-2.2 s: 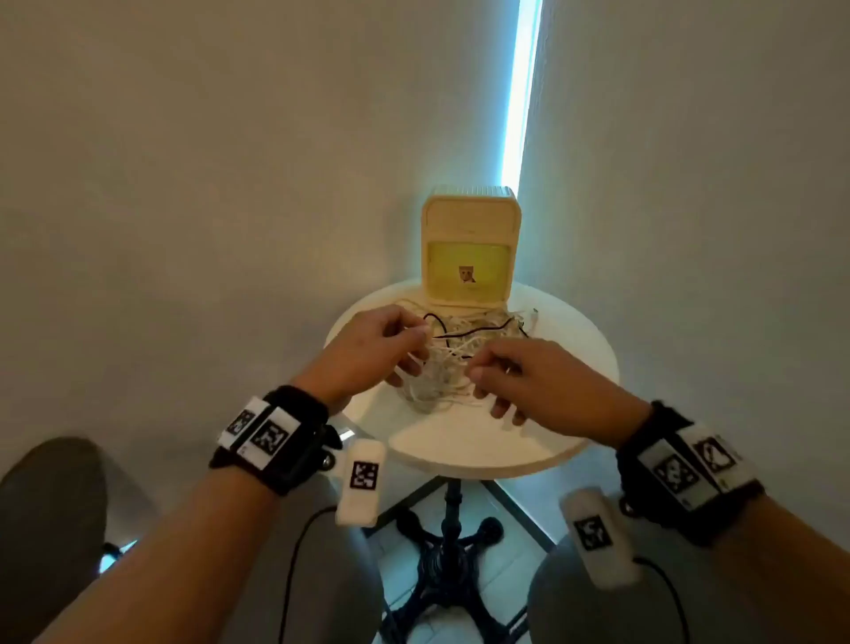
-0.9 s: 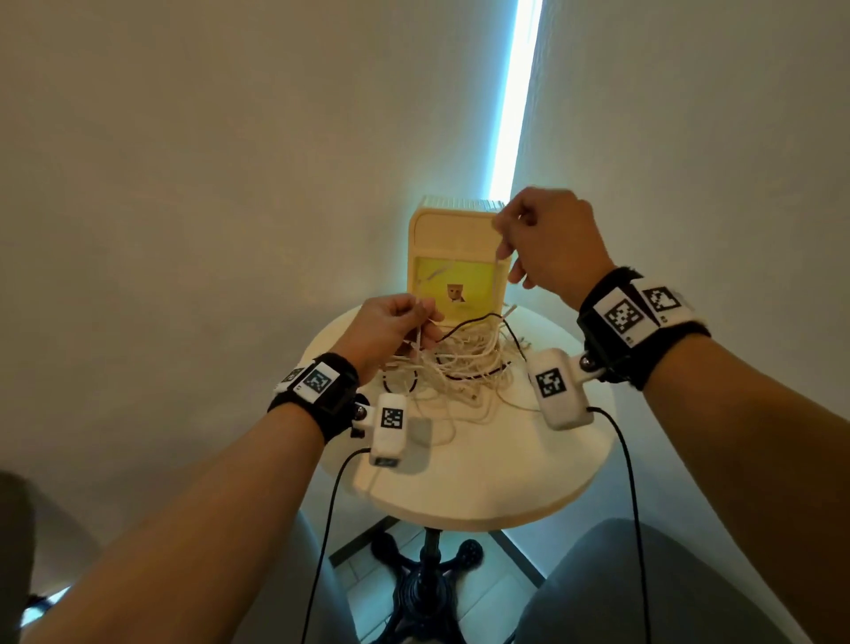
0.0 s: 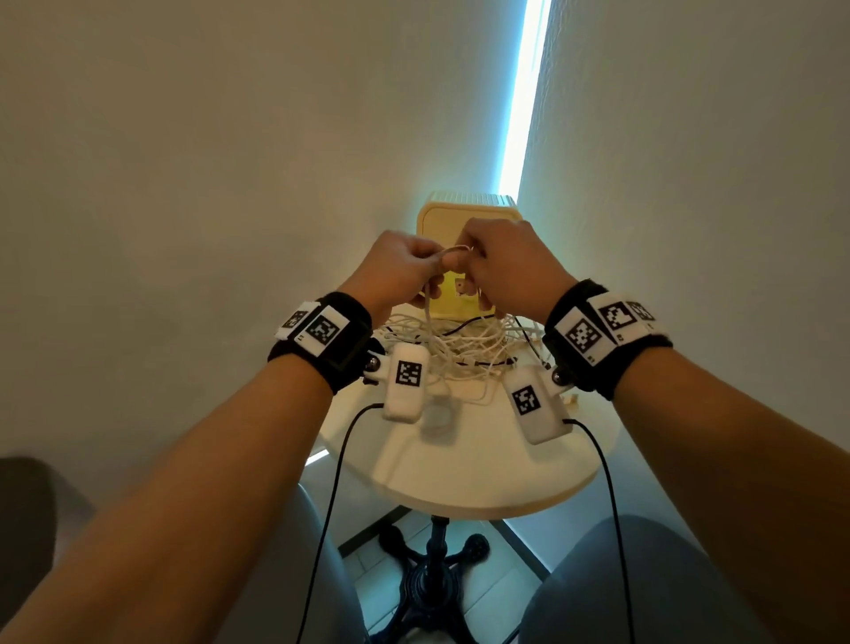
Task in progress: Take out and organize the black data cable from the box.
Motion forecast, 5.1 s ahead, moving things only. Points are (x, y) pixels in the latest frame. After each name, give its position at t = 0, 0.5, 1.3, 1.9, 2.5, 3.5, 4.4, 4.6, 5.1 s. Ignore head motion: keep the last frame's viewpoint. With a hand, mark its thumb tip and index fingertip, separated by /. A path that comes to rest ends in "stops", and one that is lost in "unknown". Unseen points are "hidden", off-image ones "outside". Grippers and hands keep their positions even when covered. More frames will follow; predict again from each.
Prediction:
white data cable: (449, 252) (478, 186) (428, 285) (495, 421) (432, 263) (460, 232) (452, 267) (439, 272) (312, 425)
left hand: (458, 253)/(453, 274) (431, 268)/(441, 279) (447, 258)/(451, 272) (407, 247)/(412, 266) (397, 206)/(418, 236) (389, 203)/(390, 230) (396, 237)/(387, 262) (366, 231)/(356, 258) (280, 330)/(243, 356)
right hand: (455, 254)/(459, 262) (523, 175)/(520, 202) (453, 262)/(458, 264) (541, 273)/(532, 270) (431, 282)/(433, 304) (514, 320)/(531, 344) (550, 253)/(551, 264) (512, 272)/(525, 286) (315, 395)/(355, 426)

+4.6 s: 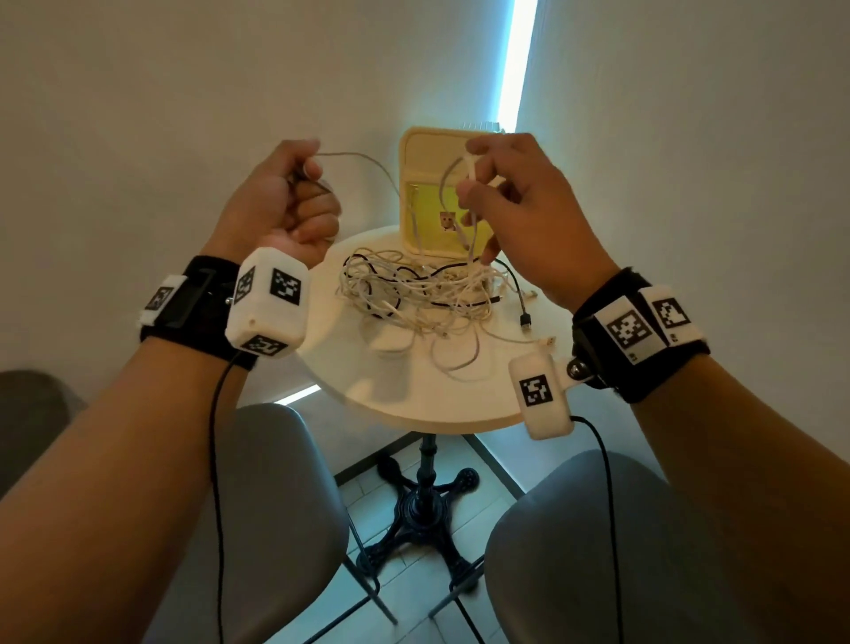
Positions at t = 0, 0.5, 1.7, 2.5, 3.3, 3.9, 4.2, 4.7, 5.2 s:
black data cable: (428, 275) (428, 275) (428, 275) (428, 275) (429, 208) (300, 257) (281, 268) (287, 268) (307, 243)
white data cable: (396, 189) (278, 340) (343, 366) (314, 421) (328, 428) (303, 419) (254, 411) (281, 421) (283, 415)
left hand: (325, 146)/(311, 172) (246, 248)/(207, 270) (258, 185)/(279, 200) (309, 189)/(298, 214) (330, 171)/(344, 187) (309, 155)/(329, 193) (287, 145)/(322, 200) (236, 118)/(262, 176) (259, 116)/(271, 167)
right hand: (467, 188)/(482, 205) (274, 307)/(315, 340) (278, 257)/(284, 294) (446, 226)/(440, 247) (519, 189)/(533, 181) (337, 190)/(338, 185) (304, 176)/(310, 173) (356, 192)/(327, 186) (383, 216)/(368, 222)

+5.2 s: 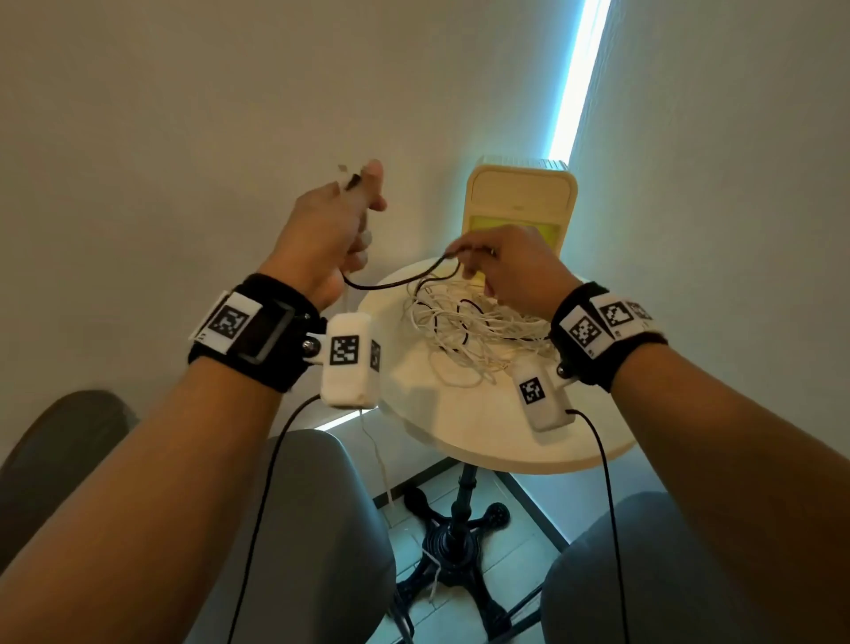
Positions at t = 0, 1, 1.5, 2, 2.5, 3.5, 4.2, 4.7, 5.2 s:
black data cable: (414, 277) (414, 222) (389, 159) (454, 180) (428, 173) (319, 219) (284, 271) (219, 310) (279, 380)
white data cable: (376, 449) (393, 427) (383, 464) (369, 390) (366, 409) (331, 425) (316, 432) (287, 453) (317, 479)
tangle of white cables: (475, 325) (475, 325) (459, 297) (461, 333) stops
left hand: (372, 156)/(376, 203) (412, 164)/(400, 180) (384, 209)/(385, 224) (459, 196)/(444, 209) (435, 186)/(443, 211) (307, 157)/(322, 185) (283, 198)/(287, 229) (234, 228)/(227, 254) (325, 324)/(318, 352)
right hand: (469, 250)/(452, 256) (427, 265)/(426, 278) (457, 174)/(447, 179) (462, 169)/(446, 171) (437, 243)/(448, 233) (433, 168)/(431, 196) (406, 281)/(406, 295) (333, 323)/(329, 334) (332, 321)/(318, 303)

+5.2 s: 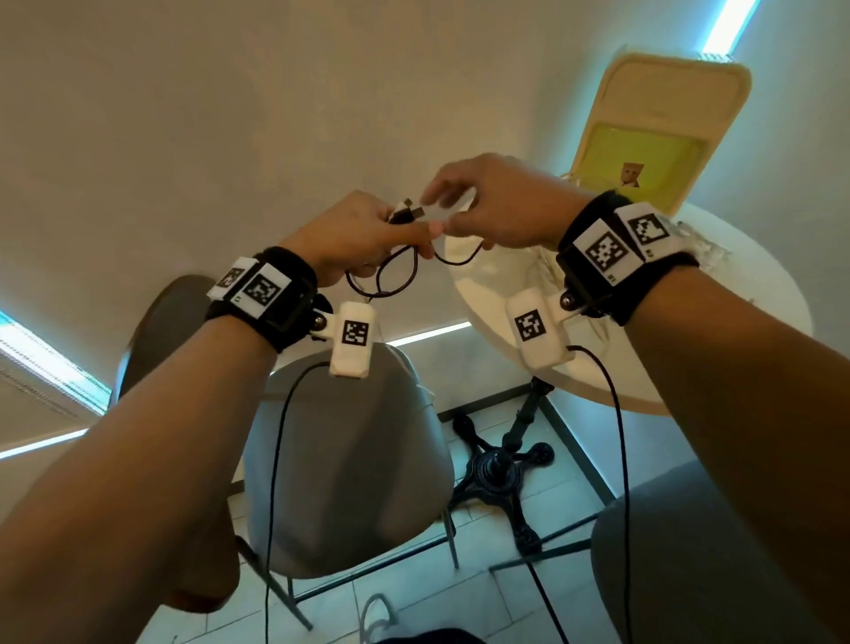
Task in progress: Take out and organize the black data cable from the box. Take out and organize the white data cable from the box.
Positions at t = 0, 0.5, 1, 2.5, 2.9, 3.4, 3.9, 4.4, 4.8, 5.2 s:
black data cable: (409, 266) (440, 236) (390, 250) (384, 282) (427, 243) (505, 284) (522, 281) (553, 284) (523, 298) (529, 311)
white data cable: (414, 378) (395, 321) hidden (389, 276) (458, 362) (497, 410) (511, 431) (509, 423) (504, 415) (500, 407)
white data cable: hidden hidden hidden hidden hidden hidden (598, 163) (658, 106) (677, 107) (666, 102)
left hand: (438, 223)/(424, 254) (326, 86)/(359, 150) (371, 120)/(382, 146) (340, 123)/(344, 163) (419, 131)/(409, 168) (504, 135)/(487, 166) (538, 142)/(541, 171) (626, 146)/(625, 183) (593, 192)/(601, 224) (614, 218)/(610, 238)
right hand: (444, 222)/(429, 201) (445, 226)/(453, 228) (375, 275)/(370, 265) (373, 338)/(401, 341) (418, 252)/(419, 280) (554, 201)/(570, 211) (625, 174)/(615, 188) (664, 109)/(655, 125) outside outside

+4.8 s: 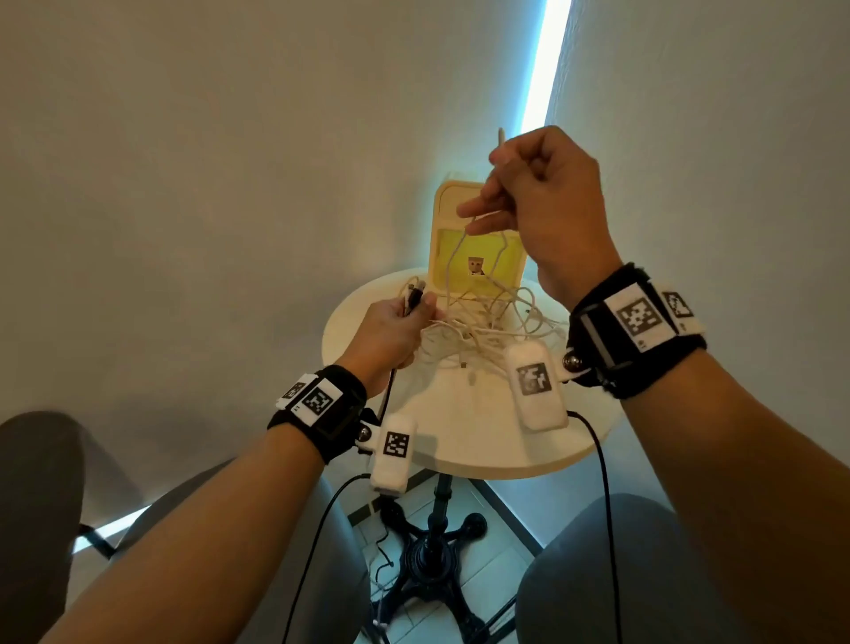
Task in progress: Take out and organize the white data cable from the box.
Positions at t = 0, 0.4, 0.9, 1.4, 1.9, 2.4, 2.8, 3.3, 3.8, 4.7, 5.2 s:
black data cable: (388, 392) (396, 402) (382, 363) (375, 360) (366, 391) (367, 368) (361, 357) (368, 351) (379, 362) (363, 376) (373, 377)
white data cable: (375, 516) (371, 508) (368, 499) (353, 489) (348, 492) (351, 476) (348, 472) (352, 478) (358, 493) (345, 476) (347, 478)
white data cable: (467, 232) (458, 229) (474, 209) (429, 276) (446, 225) (462, 193) (457, 224) (464, 220) (447, 253) (462, 215) (436, 299)
tangle of white cables: (478, 325) (478, 325) (478, 325) (478, 325) (478, 325) (438, 357) (418, 352) (443, 327) (453, 342) stops
left hand: (429, 294)/(442, 318) (450, 313)/(454, 328) (424, 256)/(432, 272) (430, 251)/(430, 270) (442, 298)/(438, 304) (411, 261)/(414, 274) (393, 243)/(397, 259) (392, 240)/(400, 259) (431, 262)/(428, 282) (427, 277)/(426, 282) (417, 271)/(428, 294)
right hand: (505, 161)/(498, 165) (486, 151)/(482, 156) (504, 218)/(533, 202) (441, 258)/(433, 254) (471, 174)/(477, 186) (512, 247)/(509, 210) (448, 348)/(455, 362) (477, 359)/(479, 355) (436, 256)/(425, 224) (490, 208)/(491, 189) (451, 277)/(453, 284)

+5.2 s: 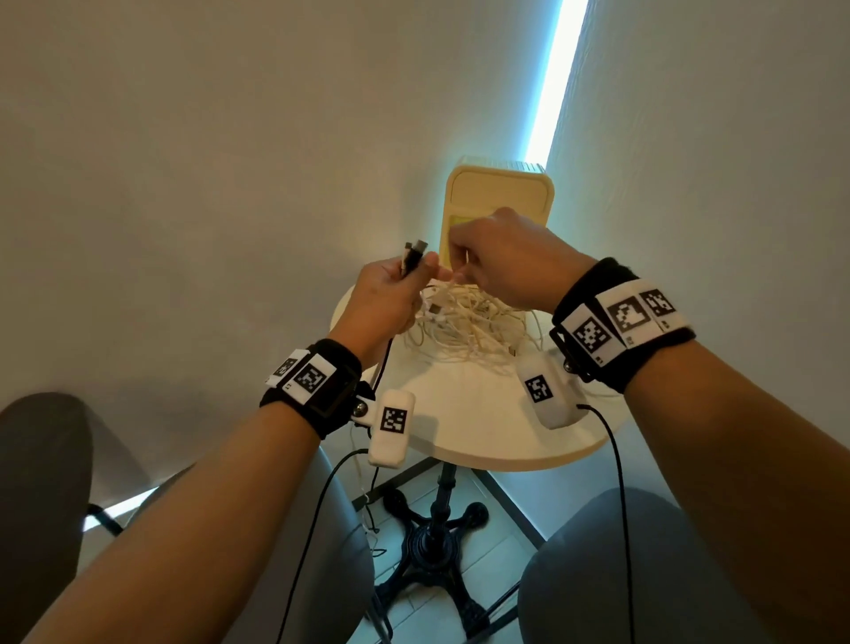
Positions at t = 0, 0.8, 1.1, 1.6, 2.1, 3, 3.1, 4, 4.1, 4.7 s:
black data cable: (384, 364) (371, 363) (369, 361) (394, 336) (404, 335) (393, 327) (400, 331) (439, 383) (440, 381) (374, 330)
white data cable: (356, 465) (362, 477) (361, 482) (362, 480) (389, 518) (390, 484) (394, 488) (447, 375) (446, 382) (384, 334)
white data cable: (449, 285) (438, 279) (462, 240) (411, 237) (427, 265) (430, 323) (436, 328) (561, 331) (566, 318) (459, 214)
left hand: (430, 257)/(441, 281) (420, 257)/(430, 283) (409, 259)/(420, 282) (421, 190)/(431, 236) (428, 225)/(450, 229) (417, 198)/(419, 226) (408, 198)/(429, 231) (515, 249)/(520, 270) (531, 254)/(518, 282) (373, 154)/(388, 202)
right hand: (465, 264)/(467, 271) (448, 271)/(459, 275) (474, 241)/(482, 251) (426, 239)/(434, 248) (418, 200)/(420, 178) (521, 351)/(530, 334) (534, 354)/(537, 357) (535, 298)/(537, 306) (532, 256)/(541, 269) (535, 324)/(530, 331)

